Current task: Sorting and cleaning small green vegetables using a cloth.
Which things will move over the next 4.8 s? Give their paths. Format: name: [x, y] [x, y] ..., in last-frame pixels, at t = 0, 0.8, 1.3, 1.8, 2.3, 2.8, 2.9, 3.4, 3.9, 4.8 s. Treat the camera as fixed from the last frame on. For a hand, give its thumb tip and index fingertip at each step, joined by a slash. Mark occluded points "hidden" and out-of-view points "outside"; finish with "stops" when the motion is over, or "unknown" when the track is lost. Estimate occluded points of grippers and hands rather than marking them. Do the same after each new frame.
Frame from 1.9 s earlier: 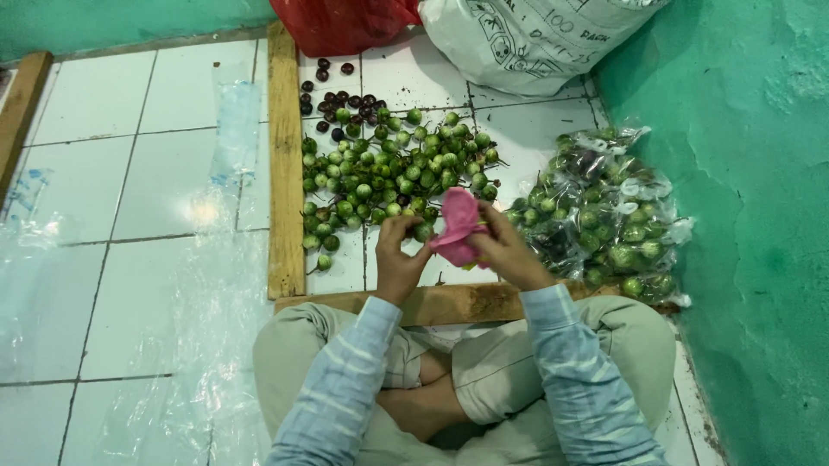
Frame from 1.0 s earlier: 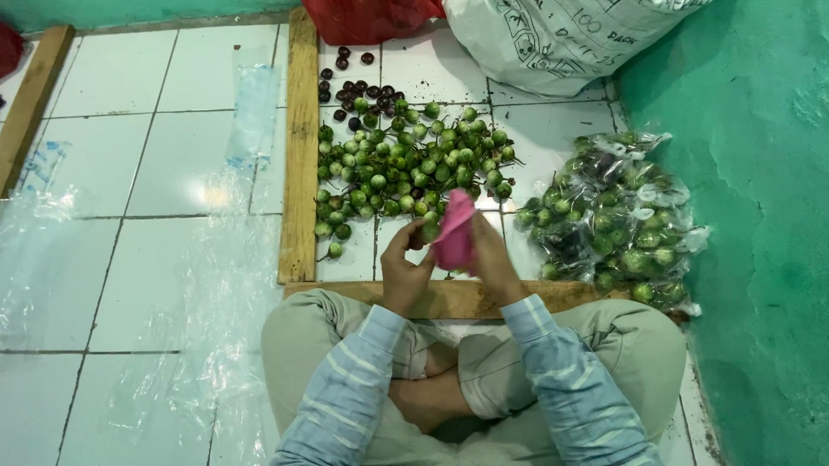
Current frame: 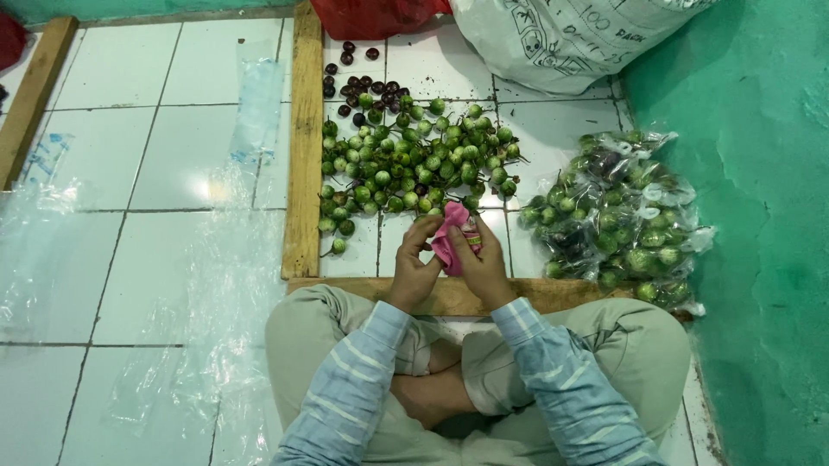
pink cloth: [453, 237] [441, 233] [434, 245] [433, 241] [474, 223] [436, 245] [449, 237] [468, 225] [477, 220] [476, 217]
small round green eggplant: hidden [417, 246] [419, 246] [422, 246] [424, 245] [429, 243] [430, 243] [424, 270] stops
left hand: [452, 246]/[445, 220] [415, 228]/[433, 220] [430, 230]/[441, 230] [446, 260]/[443, 238] [443, 242]/[438, 231] [430, 238]/[432, 235] [437, 242]/[437, 236] [426, 273]/[417, 266] [429, 260]/[412, 254] [422, 220]/[414, 217]
right hand: [448, 229]/[446, 220] [437, 229]/[437, 229] [432, 244]/[441, 236] [420, 254]/[433, 226] [470, 214]/[475, 213] [447, 246]/[443, 231] [453, 242]/[451, 227] [466, 222]/[473, 210] [474, 216]/[483, 207] [488, 202]/[482, 204]

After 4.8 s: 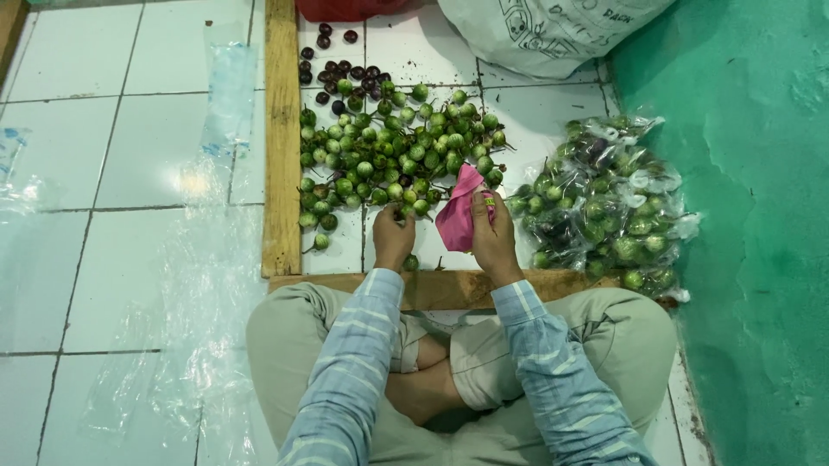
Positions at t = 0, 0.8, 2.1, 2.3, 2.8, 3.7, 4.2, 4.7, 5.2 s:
pink cloth: [462, 210] [440, 227] [458, 251] [424, 260] [447, 246] [433, 255] [447, 251] [458, 239] [450, 246]
small round green eggplant: [403, 210] [420, 255] [416, 263] [418, 265] [424, 272] hidden hidden hidden hidden
left hand: [408, 212]/[399, 209] [436, 249]/[431, 230] [429, 264]/[418, 238] [434, 273]/[406, 227] [438, 267]/[414, 226] [425, 246]/[430, 239] [437, 251]/[440, 230] [432, 230]/[445, 231] [439, 245]/[440, 223]
right hand: [475, 194]/[469, 195] [434, 231]/[447, 234] [461, 240]/[454, 248] [432, 252]/[432, 242] [439, 254]/[445, 249] [437, 255]/[430, 238] [453, 233]/[440, 233] [451, 230]/[451, 243] [443, 241]/[441, 244]

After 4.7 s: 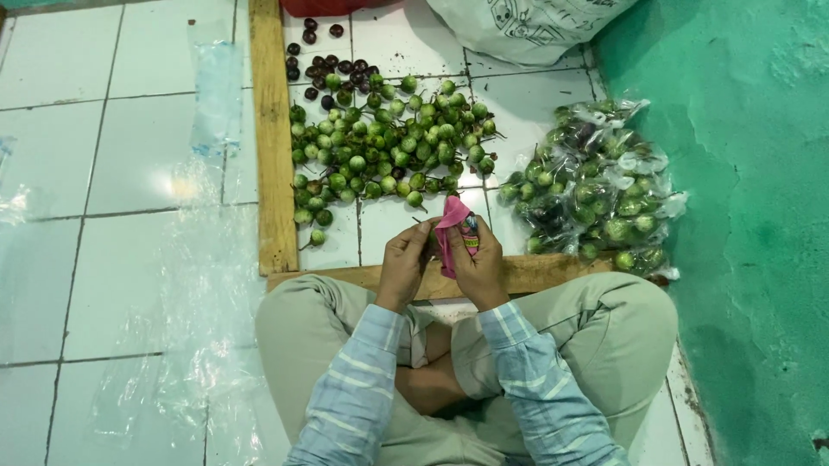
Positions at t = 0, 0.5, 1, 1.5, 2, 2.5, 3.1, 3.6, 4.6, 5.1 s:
pink cloth: [455, 233] [448, 241] [456, 238] [438, 241] [474, 234] [468, 229] [467, 222] [471, 227] [488, 151] [492, 148]
left hand: [428, 225]/[442, 225] [436, 240]/[436, 218] [449, 271]/[436, 221] [436, 243]/[441, 237] [426, 247]/[415, 237] [430, 251]/[422, 245] [421, 244]/[412, 239] [427, 244]/[415, 239] [417, 203]/[413, 187] [461, 202]/[459, 202]
right hand: [448, 224]/[448, 237] [440, 236]/[438, 239] [443, 248]/[460, 216] [429, 248]/[441, 234] [476, 222]/[474, 239] [465, 222]/[467, 234] [462, 217]/[465, 227] [468, 216]/[470, 230] [502, 117]/[490, 143] [509, 122]/[495, 150]

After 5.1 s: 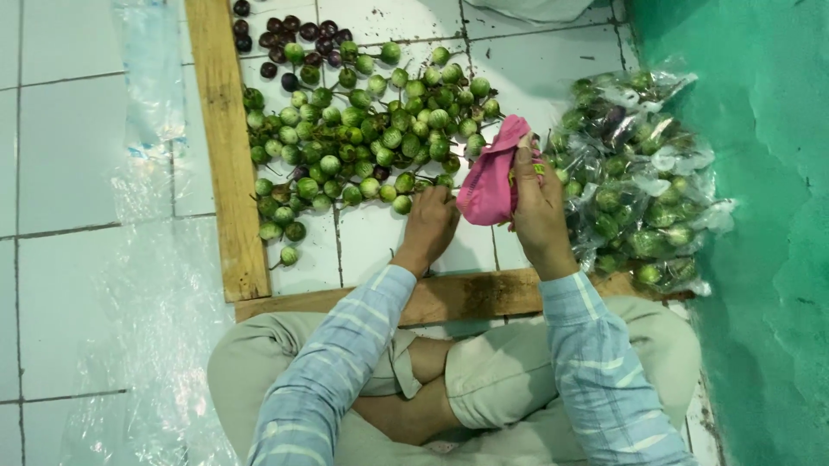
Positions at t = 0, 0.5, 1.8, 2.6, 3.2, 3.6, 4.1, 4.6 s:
pink cloth: [495, 175] [458, 195] [409, 256] [418, 254] [400, 261] [420, 243] [419, 245] [446, 224]
small dark green eggplant: [448, 193] [427, 204] hidden hidden hidden [394, 250] [401, 255] [399, 247]
left hand: [456, 210]/[453, 209] [422, 196]/[428, 204] [398, 243]/[399, 238] [406, 241]/[411, 243] [394, 244]/[396, 239] [393, 238]/[397, 225] [413, 266]/[393, 223] [408, 250]/[405, 232]
right hand: [518, 142]/[499, 177] [454, 200]/[450, 192] [413, 253]/[407, 230] [407, 244]/[412, 227] [400, 264]/[402, 246] [422, 232]/[423, 228] [407, 251]/[408, 231] [429, 225]/[436, 214]

